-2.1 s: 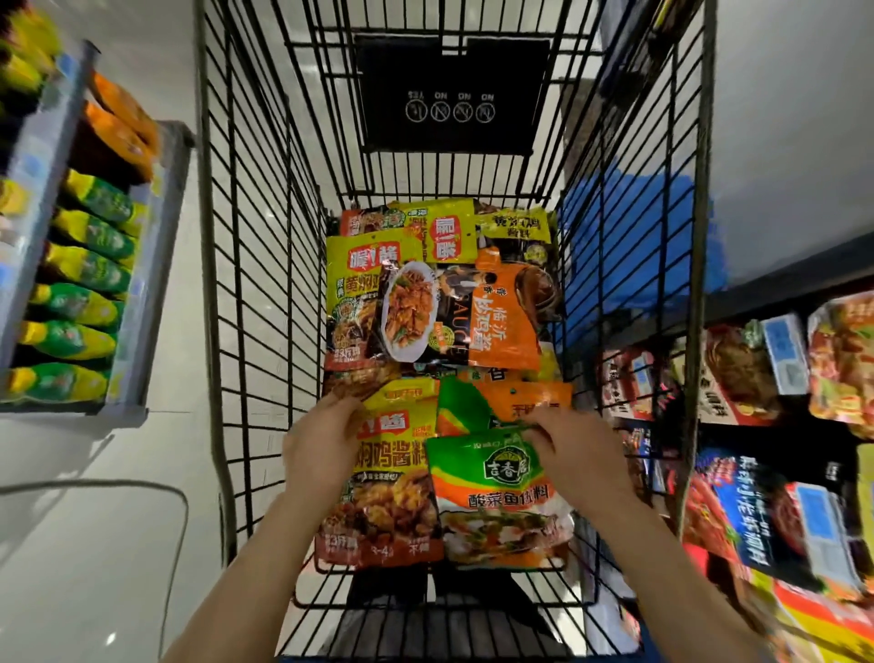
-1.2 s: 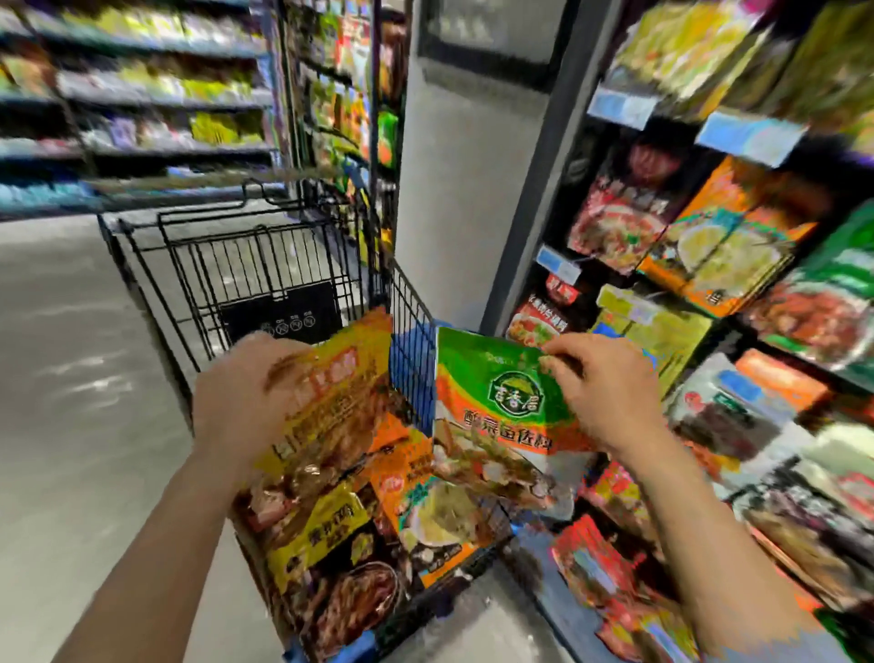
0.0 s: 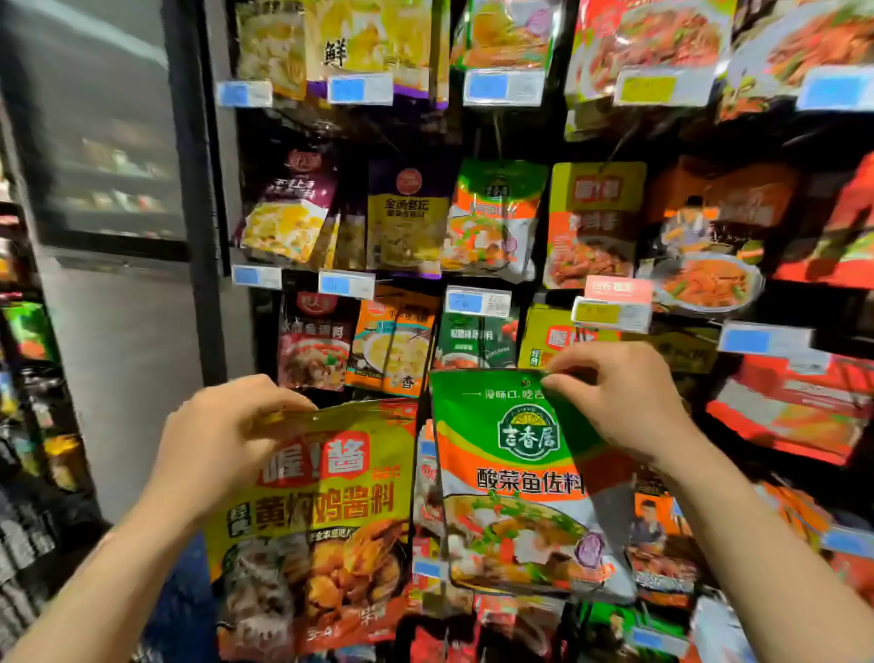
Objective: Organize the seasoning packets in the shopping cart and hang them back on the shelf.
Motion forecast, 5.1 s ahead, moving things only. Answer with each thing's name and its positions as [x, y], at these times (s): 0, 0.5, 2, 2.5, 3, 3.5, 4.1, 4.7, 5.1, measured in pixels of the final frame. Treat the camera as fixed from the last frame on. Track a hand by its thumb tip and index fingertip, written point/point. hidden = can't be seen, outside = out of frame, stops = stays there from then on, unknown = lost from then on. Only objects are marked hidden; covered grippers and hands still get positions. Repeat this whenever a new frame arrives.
green pickled fish seasoning packet: [533, 483] [541, 293] [506, 206] [516, 219] [508, 220] [521, 214] [486, 207] stops
yellow braised chicken sauce packets: [317, 526] [381, 358] [432, 247] [426, 243] [422, 251] [439, 256] [546, 281] [636, 336] [636, 348]
left hand: [299, 429]/[319, 385] [337, 289]/[368, 260] [436, 160]/[465, 99] [438, 156]/[467, 105] [429, 163]/[441, 147] [449, 172]/[460, 158] [556, 202]/[570, 183] [581, 272]/[596, 248] [601, 274]/[593, 266]
right hand: [542, 376]/[544, 374] [560, 172]/[570, 164] [507, 112]/[563, 35] [506, 118]/[554, 51] [513, 146]/[560, 97] [528, 147]/[532, 128] [590, 201]/[591, 187] [679, 240]/[675, 224] [709, 265]/[701, 249]

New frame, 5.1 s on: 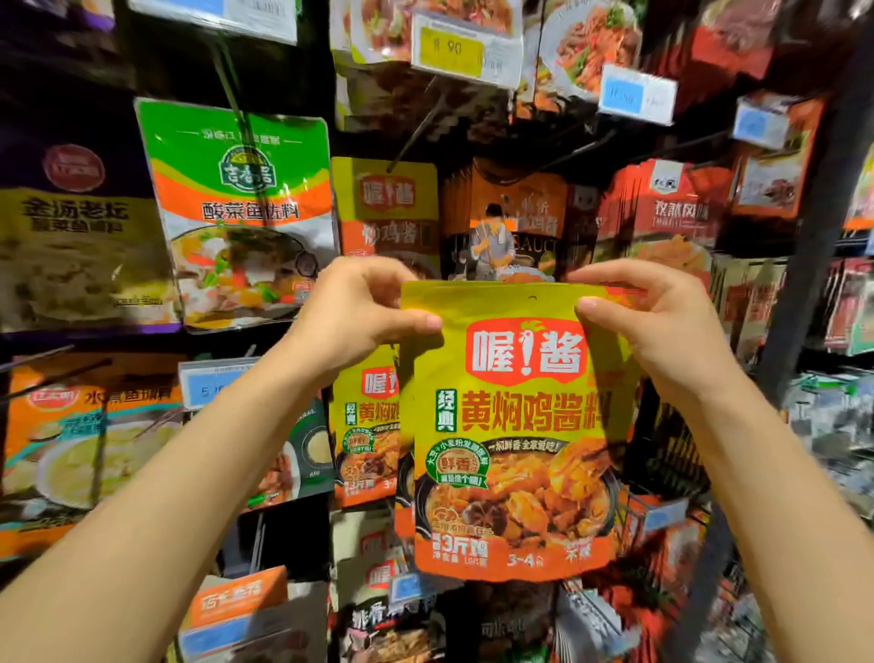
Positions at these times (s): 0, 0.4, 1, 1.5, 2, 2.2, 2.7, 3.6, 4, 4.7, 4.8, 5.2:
yellow braised chicken sauce packets: [516, 429] [573, 393] [505, 363] [431, 253] [435, 250] [434, 258] [435, 253] [413, 237] [409, 235] [410, 245] [403, 246] [400, 243]
left hand: [448, 323]/[431, 310] [498, 262]/[499, 210] [398, 213]/[365, 169] [320, 102]/[347, 77] [335, 106]/[363, 80] [343, 118]/[364, 99] [399, 251]/[378, 170] [393, 285]/[360, 190] [387, 293]/[363, 198] [374, 233]/[384, 166] [386, 243]/[400, 182] [375, 276]/[385, 239]
right hand: [573, 296]/[571, 278] [637, 244]/[657, 199] [557, 200]/[609, 119] [470, 101]/[530, 38] [476, 117]/[517, 49] [460, 123]/[514, 56] [476, 218]/[501, 153] [431, 256]/[470, 194] [420, 262]/[455, 206] [397, 235]/[410, 173] [394, 234]/[403, 181] [420, 267]/[409, 215]

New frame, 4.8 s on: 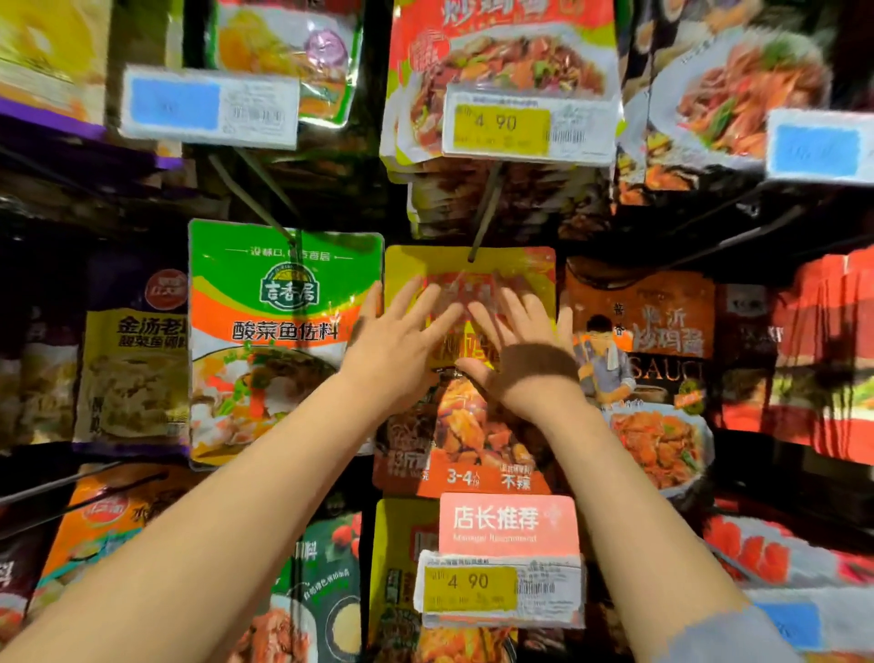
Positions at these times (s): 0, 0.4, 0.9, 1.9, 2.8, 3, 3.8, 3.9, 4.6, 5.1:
yellow braised chicken sauce packets: [467, 369] [463, 365] [440, 372] [440, 372] hidden hidden hidden hidden hidden hidden
left hand: [444, 365]/[463, 291] [424, 409]/[443, 360] [373, 456]/[386, 439] unknown
right hand: [455, 354]/[470, 290] [488, 397]/[477, 330] [513, 429]/[510, 378] unknown

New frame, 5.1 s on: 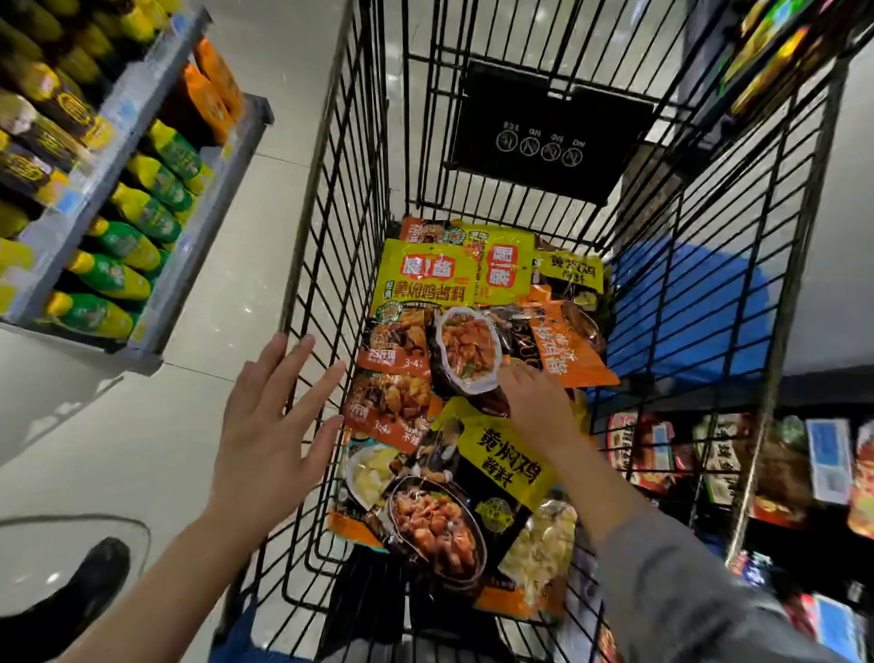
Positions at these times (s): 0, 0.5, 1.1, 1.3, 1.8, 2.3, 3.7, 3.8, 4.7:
orange and black Linyi chicken sauce packet: [519, 347] [496, 475] [516, 482] [534, 498] [515, 515] [515, 515] [526, 512] [525, 515] [522, 529]
black and yellow braised chicken sauce packet: [464, 495] [464, 495] [464, 495] [464, 495] [464, 495] [464, 495] [399, 540] [400, 540] [396, 533]
left hand: [337, 410]/[339, 361] [342, 411]/[339, 364] [342, 411]/[340, 364] [344, 414]/[341, 365] [350, 414]/[345, 365] [351, 418]/[342, 365] [306, 498]/[338, 494] [310, 497]/[343, 493] [332, 479]/[353, 477]
right hand: [526, 407]/[506, 381] [535, 550]/[534, 529] [473, 491]/[448, 451] [518, 590]/[487, 542] [468, 407]/[458, 365] [451, 399]/[447, 406] [557, 433]/[537, 404] [557, 432]/[536, 405] [548, 441]/[540, 434]

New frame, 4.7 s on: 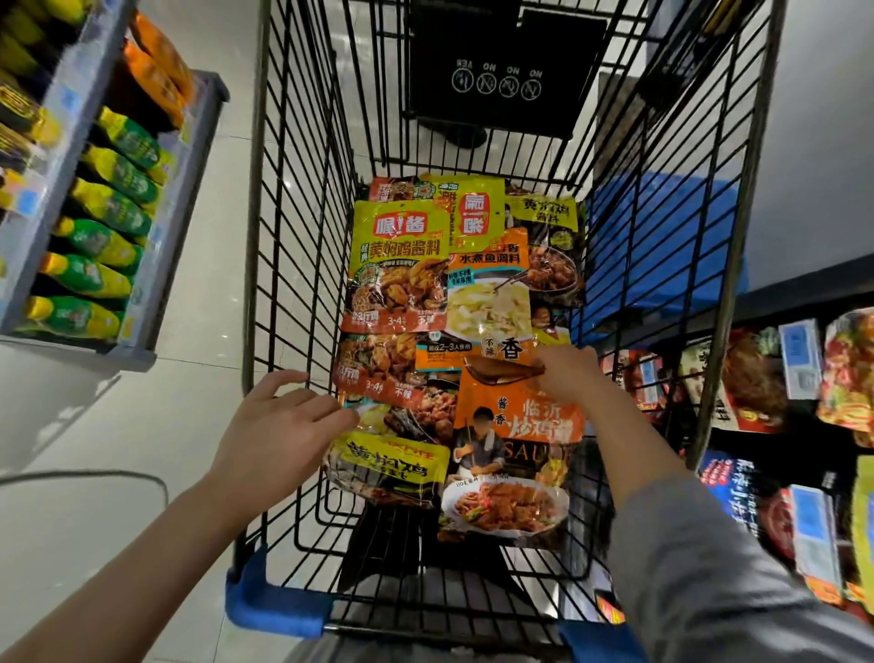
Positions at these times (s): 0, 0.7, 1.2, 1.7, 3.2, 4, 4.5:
orange and black Linyi chicken sauce packet: [512, 458] [503, 491] [500, 476] [553, 497] outside hidden hidden
black and yellow braised chicken sauce packet: [386, 468] [426, 546] [440, 517] [453, 489] [329, 563] hidden hidden
left hand: [320, 426]/[342, 425] [378, 481]/[401, 476] unknown
right hand: [531, 376]/[524, 371] [574, 491]/[561, 474] [523, 472]/[526, 459] [597, 503]/[593, 506] [626, 643]/[615, 602] unknown

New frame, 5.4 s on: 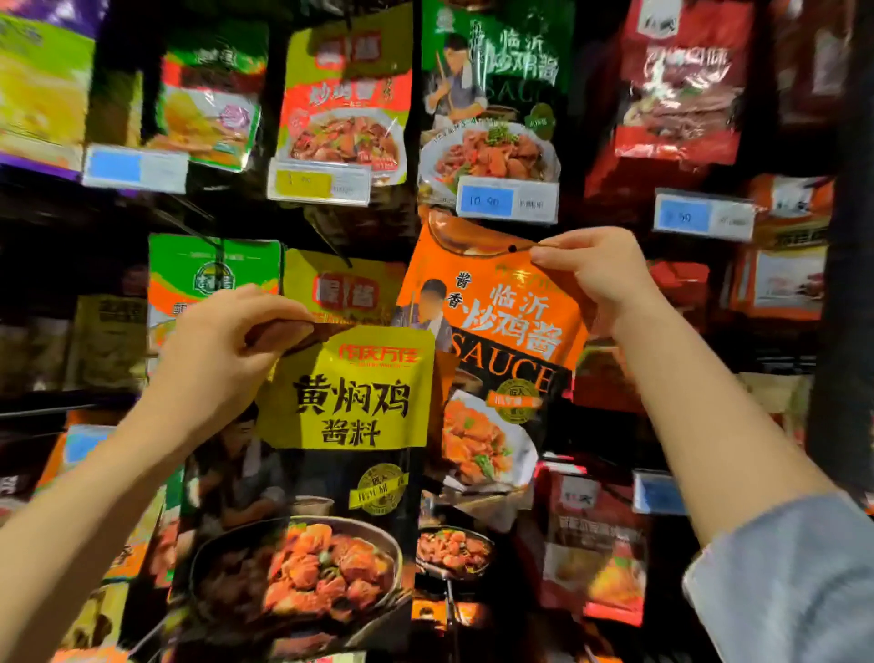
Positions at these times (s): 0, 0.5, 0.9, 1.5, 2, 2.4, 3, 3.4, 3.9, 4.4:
orange and black Linyi chicken sauce packet: [485, 355] [461, 327] [467, 339] [478, 329] [480, 347] [470, 343] [473, 350] [475, 339] stops
black and yellow braised chicken sauce packet: [314, 485] [331, 475] [342, 468] [368, 451] [372, 457] [357, 472] [325, 505] [355, 522] [172, 545] [183, 654]
orange boiled fish seasoning packet: hidden hidden hidden hidden hidden hidden hidden [454, 438] [427, 528] [438, 554]
left hand: [301, 329]/[310, 319] [313, 321]/[323, 312] [333, 326]/[343, 315] [360, 315]/[363, 311] [361, 329]/[369, 319] [339, 344]/[347, 333] [305, 372]/[323, 358] [313, 386]/[322, 369] [175, 425]/[176, 418] [181, 482]/[185, 466]
right hand: [525, 260]/[532, 254] [504, 246]/[512, 234] [502, 255]/[526, 220] [513, 239]/[551, 191] [503, 252]/[546, 208] [483, 327]/[502, 280] [461, 379]/[464, 333] [436, 420]/[423, 410] [462, 395]/[457, 392] [472, 424]/[465, 410]

